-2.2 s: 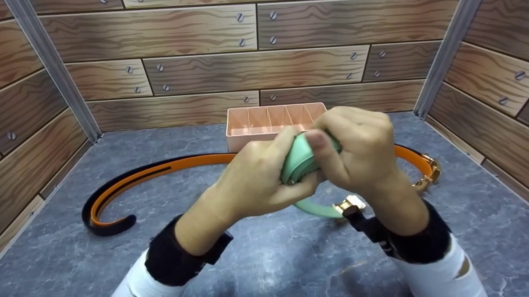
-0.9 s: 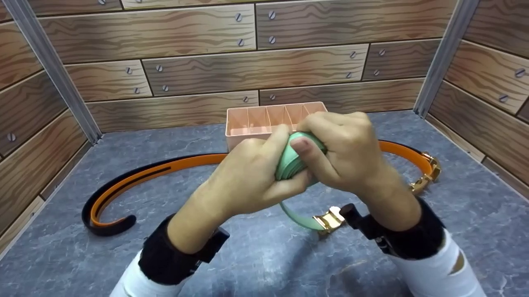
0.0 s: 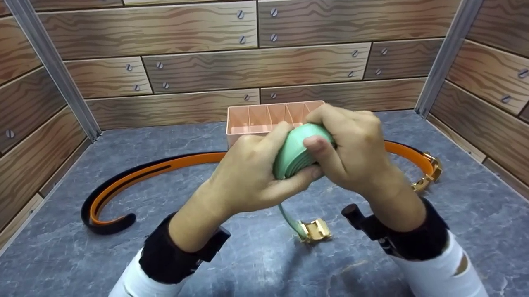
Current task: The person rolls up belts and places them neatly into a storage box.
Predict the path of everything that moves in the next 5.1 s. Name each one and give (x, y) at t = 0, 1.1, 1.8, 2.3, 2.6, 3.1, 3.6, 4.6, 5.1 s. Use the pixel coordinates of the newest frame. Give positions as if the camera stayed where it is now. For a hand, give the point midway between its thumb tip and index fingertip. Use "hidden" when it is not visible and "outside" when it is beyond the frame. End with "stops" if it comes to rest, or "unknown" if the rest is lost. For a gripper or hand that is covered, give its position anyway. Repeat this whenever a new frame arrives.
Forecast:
mint green belt with gold buckle: (296, 152) (296, 154) (304, 156) (300, 158) (305, 154) (304, 155) (301, 161) (299, 162) (301, 168)
left hand: (315, 163) (311, 164) (314, 165) (321, 166) (315, 163) (324, 164) (318, 165) (321, 170) (317, 174)
right hand: (314, 140) (313, 140) (323, 136) (321, 142) (325, 132) (328, 134) (318, 145) (319, 142) (312, 149)

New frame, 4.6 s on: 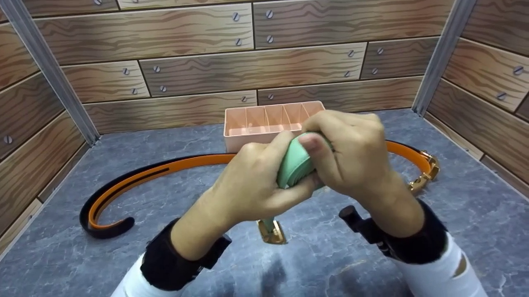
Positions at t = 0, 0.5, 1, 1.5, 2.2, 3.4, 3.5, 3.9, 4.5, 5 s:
mint green belt with gold buckle: (294, 163) (296, 169) (303, 158) (298, 159) (295, 161) (317, 144) (321, 143) (331, 146) (316, 160) (276, 120)
left hand: (317, 171) (313, 175) (313, 169) (316, 168) (317, 169) (327, 159) (326, 164) (334, 171) (328, 169) (288, 127)
right hand: (314, 143) (306, 151) (318, 137) (316, 138) (314, 145) (344, 115) (348, 111) (352, 107) (333, 110) (312, 142)

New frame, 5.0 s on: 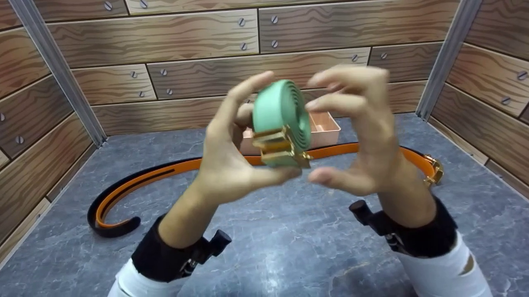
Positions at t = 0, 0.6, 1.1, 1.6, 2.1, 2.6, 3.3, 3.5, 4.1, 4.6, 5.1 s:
mint green belt with gold buckle: (281, 122) (267, 114) (282, 106) (281, 107) (295, 120) (295, 120) (296, 116) (301, 104) (319, 93) (324, 98) (321, 115)
left hand: (293, 129) (281, 121) (290, 116) (283, 116) (293, 141) (292, 137) (297, 145) (293, 139) (267, 135) (271, 140) (271, 140)
right hand: (317, 143) (290, 140) (316, 131) (304, 125) (317, 105) (316, 103) (312, 96) (316, 90) (333, 83) (336, 89) (331, 108)

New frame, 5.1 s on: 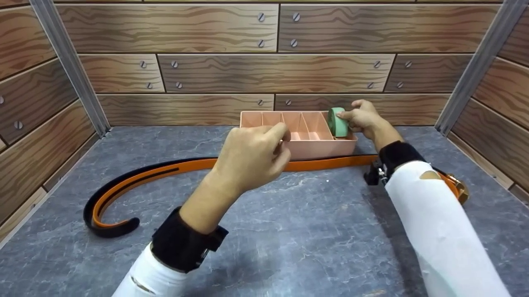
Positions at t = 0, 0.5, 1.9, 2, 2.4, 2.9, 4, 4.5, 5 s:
mint green belt with gold buckle: (337, 122) (337, 130) (338, 135) (338, 135) (335, 130) (337, 127) (332, 134) (342, 130) (342, 130)
orange belt with gold buckle: (296, 166) (296, 166) (296, 166) (296, 166) (296, 166) (296, 166) hidden (294, 163) (309, 166)
left hand: (289, 148) (289, 148) (287, 147) (282, 143) (251, 147) (151, 218) unknown
right hand: (349, 115) (338, 126) (341, 128) (338, 127) (337, 124) (346, 124) (334, 137) (340, 123) (350, 153)

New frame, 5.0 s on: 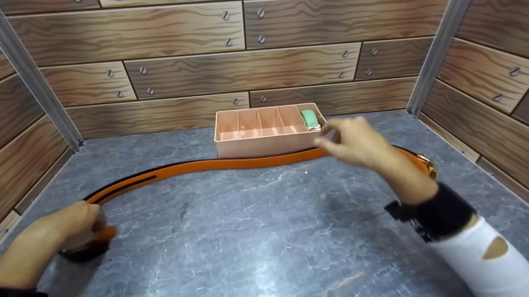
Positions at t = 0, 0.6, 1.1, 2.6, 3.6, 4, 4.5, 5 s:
orange belt with gold buckle: (260, 163) (248, 170) (253, 128) (259, 137) (249, 126) (252, 129) (257, 142) (261, 144)
left hand: (121, 230) (241, 175) (274, 131) (261, 134) (266, 137) (280, 136) (269, 147) (285, 146)
right hand: (322, 143) (272, 184) (268, 133) (255, 148) (266, 130) (263, 128) (256, 142) (260, 153)

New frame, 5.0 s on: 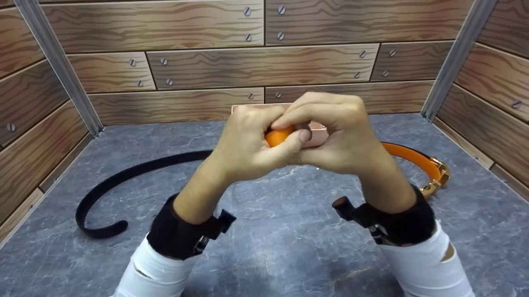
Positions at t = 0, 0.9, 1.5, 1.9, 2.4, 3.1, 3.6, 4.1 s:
orange belt with gold buckle: (279, 136) (283, 141) (286, 136) (300, 155) (289, 138) (286, 140) (283, 141) (287, 143)
left hand: (305, 138) (304, 146) (313, 146) (295, 149) (315, 151) (312, 153) (299, 155) (315, 154)
right hand: (282, 143) (282, 155) (290, 151) (282, 155) (295, 148) (290, 149) (282, 149) (291, 151)

